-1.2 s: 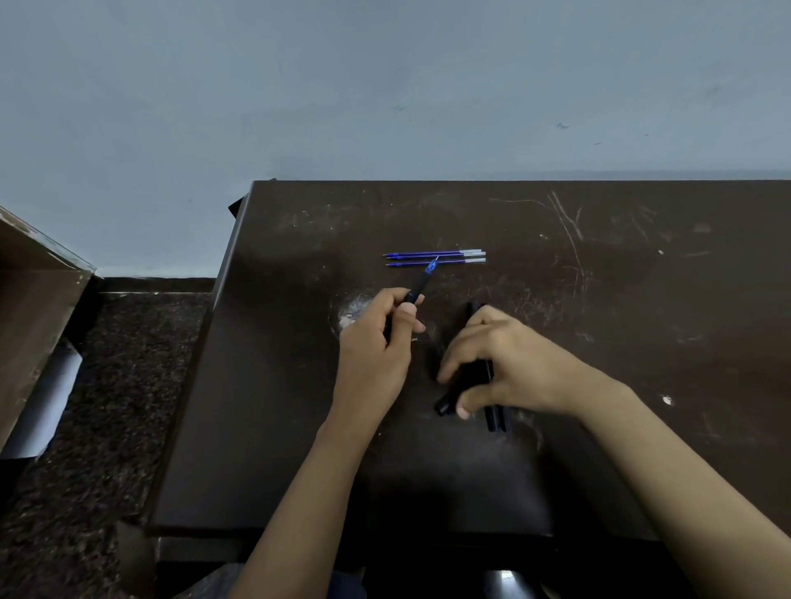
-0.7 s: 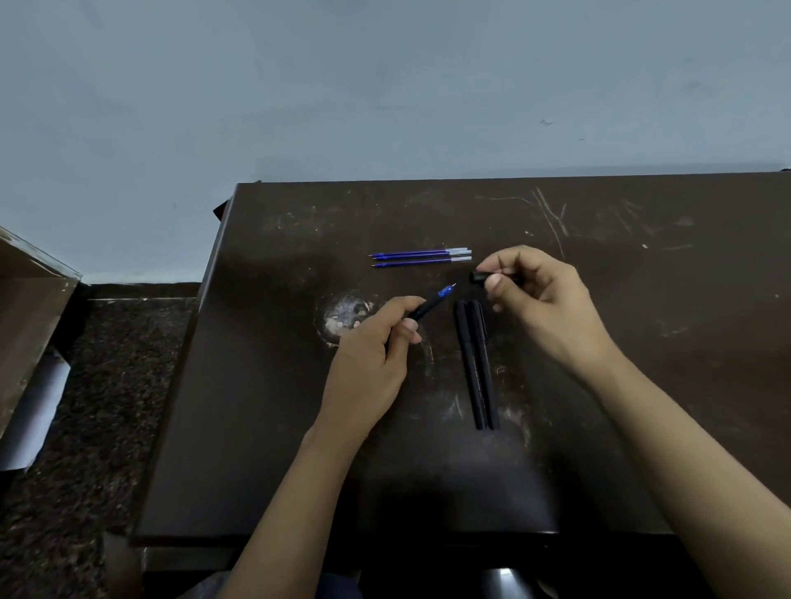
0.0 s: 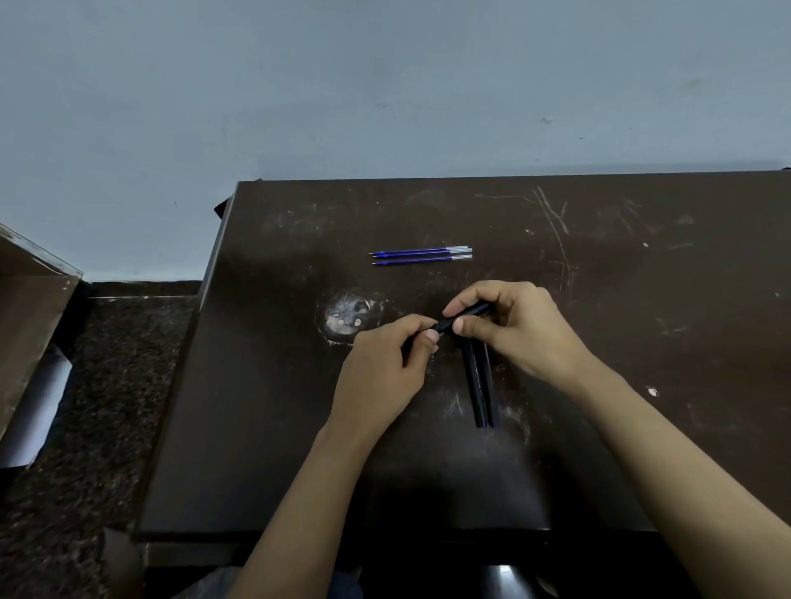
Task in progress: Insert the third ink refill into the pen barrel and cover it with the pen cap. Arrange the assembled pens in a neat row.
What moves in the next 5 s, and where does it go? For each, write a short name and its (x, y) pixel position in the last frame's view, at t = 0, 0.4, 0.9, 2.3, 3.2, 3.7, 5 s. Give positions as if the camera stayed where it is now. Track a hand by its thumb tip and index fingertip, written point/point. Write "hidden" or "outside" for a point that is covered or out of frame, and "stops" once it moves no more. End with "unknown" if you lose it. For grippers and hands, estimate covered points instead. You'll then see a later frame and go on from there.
black pen barrel with blue tip: (414, 340) (415, 342) (420, 341) (397, 364) (394, 361) (394, 360) (391, 372)
black pen cap: (466, 315) (465, 323) (474, 325) (391, 326) stops
black pen with blue clip: (472, 366) (472, 366) (472, 366) (416, 361) (404, 361) (403, 361) (401, 368)
black pen with blue clip: (486, 366) (486, 366) (486, 366) (431, 357) (418, 357) (414, 359) (413, 366)
left hand: (433, 329)/(442, 322) (431, 334)/(436, 323) (434, 335)/(436, 320) (391, 343)/(376, 323) (385, 337)/(382, 324) (394, 334)/(384, 326) (385, 320)/(375, 314)
right hand: (453, 324)/(445, 313) (443, 321)/(441, 323) (444, 311)/(447, 327) (419, 359)/(433, 332) (412, 355)/(424, 335) (403, 358)/(423, 335) (443, 263)/(435, 239)

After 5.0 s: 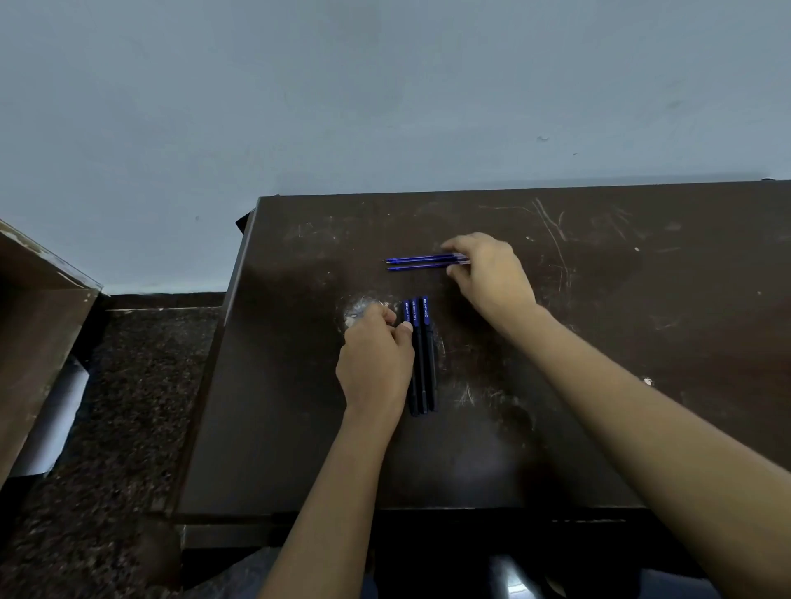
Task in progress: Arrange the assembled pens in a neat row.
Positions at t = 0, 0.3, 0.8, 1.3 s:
bunch of blue ink refills: (431, 261) (431, 262) (503, 302) (559, 344)
right hand: (453, 267)/(444, 245) (435, 267)/(421, 252) (515, 307)/(504, 297) (570, 353)/(561, 349)

